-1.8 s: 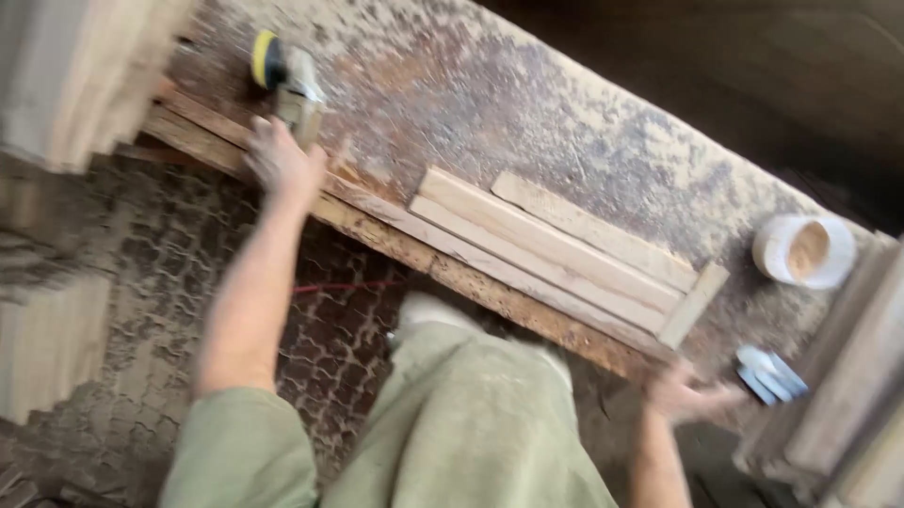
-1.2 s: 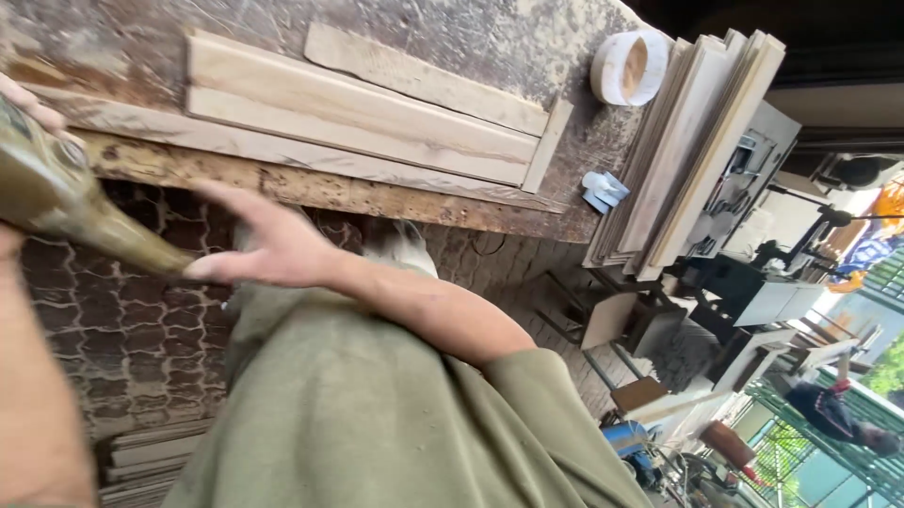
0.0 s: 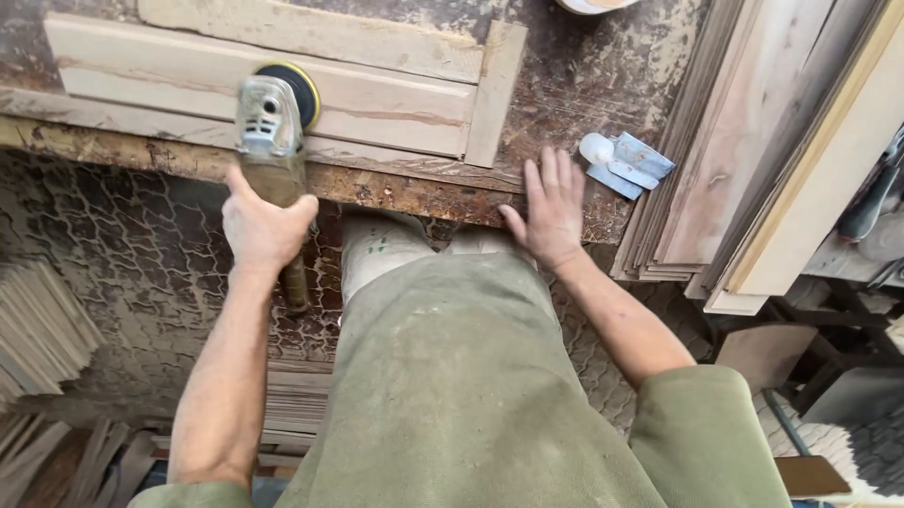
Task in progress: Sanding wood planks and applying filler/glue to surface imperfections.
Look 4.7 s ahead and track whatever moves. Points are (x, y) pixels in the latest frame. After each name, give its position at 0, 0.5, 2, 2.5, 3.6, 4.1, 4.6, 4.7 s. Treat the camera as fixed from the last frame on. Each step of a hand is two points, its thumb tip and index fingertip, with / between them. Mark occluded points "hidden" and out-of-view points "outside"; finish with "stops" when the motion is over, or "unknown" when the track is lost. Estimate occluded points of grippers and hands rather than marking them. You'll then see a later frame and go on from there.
angle grinder with yellow sanding disc: (273, 158) (406, 162) (237, 142) (281, 155) (5, 125) (262, 152) (226, 158) (285, 169)
left hand: (302, 201)/(245, 166) (410, 218)/(370, 180) (254, 197)/(209, 163) (284, 202)/(234, 164) (58, 177)/outside (254, 201)/(215, 167) (245, 208)/(187, 172) (291, 223)/(244, 185)
right hand: (498, 208)/(523, 162) (520, 216)/(541, 167) (473, 150)/(488, 111) (389, 85)/outside (418, 79)/outside (410, 79)/outside (400, 80)/outside (392, 81)/outside

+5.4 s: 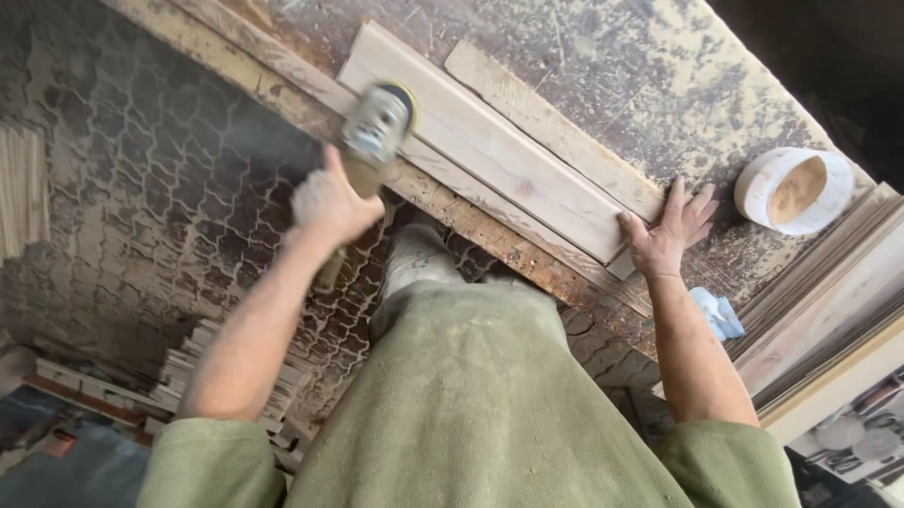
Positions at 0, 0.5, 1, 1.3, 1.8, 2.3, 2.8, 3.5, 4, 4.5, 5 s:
angle grinder with yellow sanding disc: (367, 152) (419, 182) (439, 159) (544, 227) (450, 164) (196, 164) (245, 313) (306, 282) (313, 276) stops
pale wooden plank: (487, 152) (487, 152) (487, 152) (487, 152) (487, 152) (487, 148) (450, 182) (459, 137) (465, 136) (471, 129) (474, 132)
left hand: (370, 203)/(331, 151) (406, 231)/(380, 184) (434, 205)/(403, 151) (526, 272)/(512, 214) (436, 214)/(412, 165) (224, 206)/(200, 171) (264, 334)/(247, 312) (323, 304)/(295, 286) stops
right hand: (619, 219)/(679, 179) (621, 218)/(676, 185) (575, 282)/(591, 263) (593, 293)/(609, 278) (576, 274)/(598, 252) (405, 131)/(422, 74) (371, 182)/(401, 160) (397, 218)/(384, 137) (402, 215)/(384, 144) (424, 198)/(377, 144) (424, 201)/(380, 146)

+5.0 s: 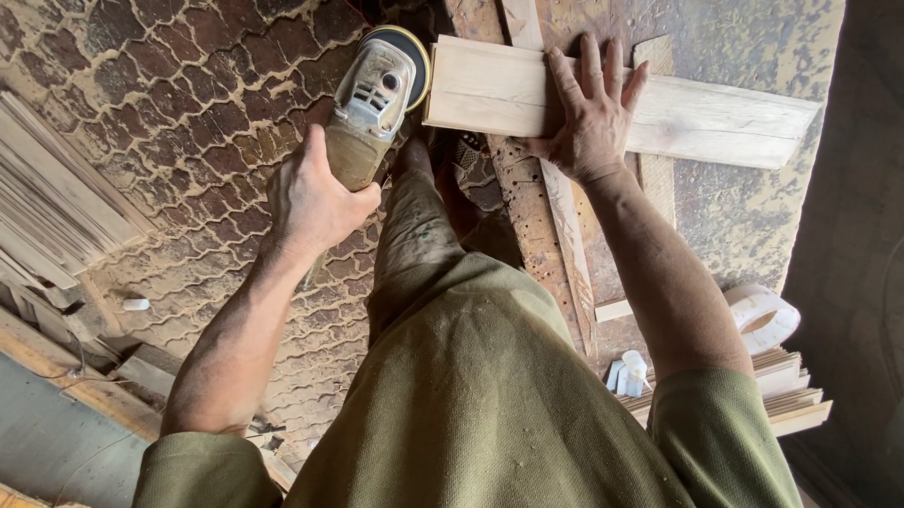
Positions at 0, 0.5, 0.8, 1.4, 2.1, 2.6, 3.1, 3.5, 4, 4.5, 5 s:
angle grinder with yellow sanding disc: (360, 137) (366, 137) (366, 133) (369, 138) (361, 134) (361, 138) (359, 145) (319, 205) (347, 208) (334, 201) (329, 196)
pale wooden plank: (619, 106) (625, 105) (628, 103) (630, 100) (624, 93) (626, 91) (638, 102) (675, 115) (712, 111) (723, 107) outside
left hand: (369, 185)/(327, 133) (371, 185)/(327, 123) (373, 183)/(330, 118) (373, 190)/(331, 130) (376, 184)/(342, 138) (376, 182)/(352, 139) (376, 188)/(343, 136) (349, 235)/(304, 184) (376, 229)/(326, 192) (369, 228)/(306, 201) (359, 227)/(300, 192)
right hand: (530, 139)/(554, 47) (533, 150)/(556, 48) (531, 143)/(558, 45) (536, 134)/(560, 42) (536, 134)/(565, 34) (531, 140)/(567, 36) (543, 123)/(590, 25) (626, 132)/(639, 117) (667, 128)/(641, 140) (679, 107)/(644, 129) (829, 134)/(847, 112)

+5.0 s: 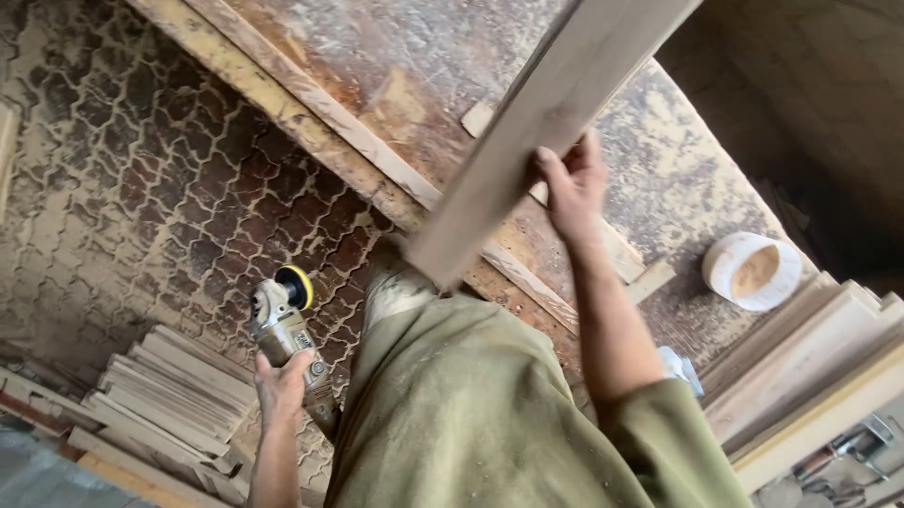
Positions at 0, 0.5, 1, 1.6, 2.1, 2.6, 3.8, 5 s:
angle grinder with yellow sanding disc: (285, 339) (260, 313) (253, 255) (263, 238) (242, 261) (232, 213) (455, 249) (479, 284)
pale wooden plank: (544, 106) (443, 193) (403, 164) (401, 156) (431, 153) (508, 201) (571, 288) (571, 288)
left hand: (306, 352)/(273, 344) (282, 333)/(251, 318) (268, 284)/(233, 262) (273, 271)/(236, 250) (267, 285)/(231, 267) (262, 250)/(221, 217) (459, 293)/(428, 249) (473, 324)/(454, 274)
right hand: (546, 145)/(558, 122) (442, 169)/(471, 178) (384, 214)/(384, 152) (374, 211)/(375, 151) (391, 178)/(415, 125) (430, 201)/(462, 156) (596, 347)/(620, 329) (594, 415)/(596, 421)

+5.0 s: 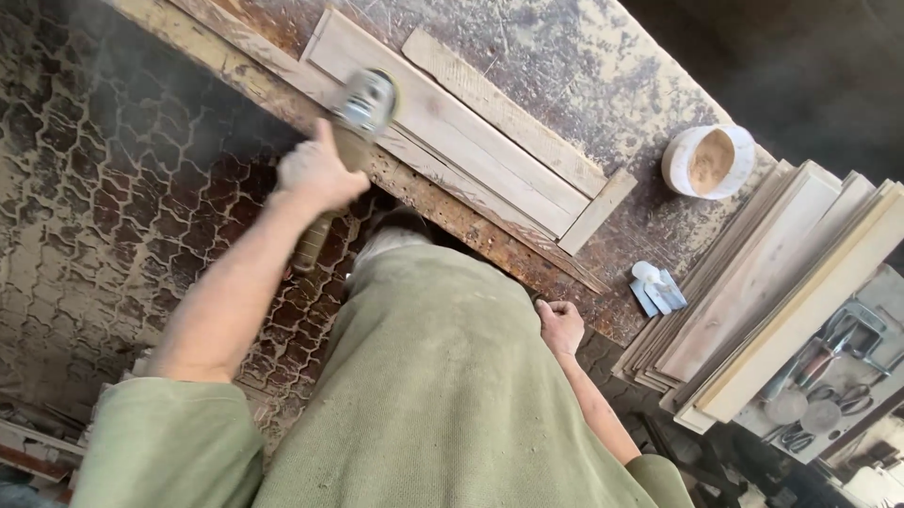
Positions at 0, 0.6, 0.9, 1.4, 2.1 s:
angle grinder with yellow sanding disc: (353, 137) (459, 207) (514, 225) (233, 132) (141, 269)
pale wooden plank: (445, 130) (445, 130) (445, 130) (447, 123) (475, 90)
left hand: (354, 181)/(325, 130) (441, 244)/(426, 205) (481, 261)/(479, 213) (256, 145)/(239, 130) (159, 269)/(151, 260)
right hand: (541, 302)/(548, 312) (544, 298)/(547, 307) (544, 282)/(548, 286) (445, 144)/(454, 114) (501, 106)/(515, 95)

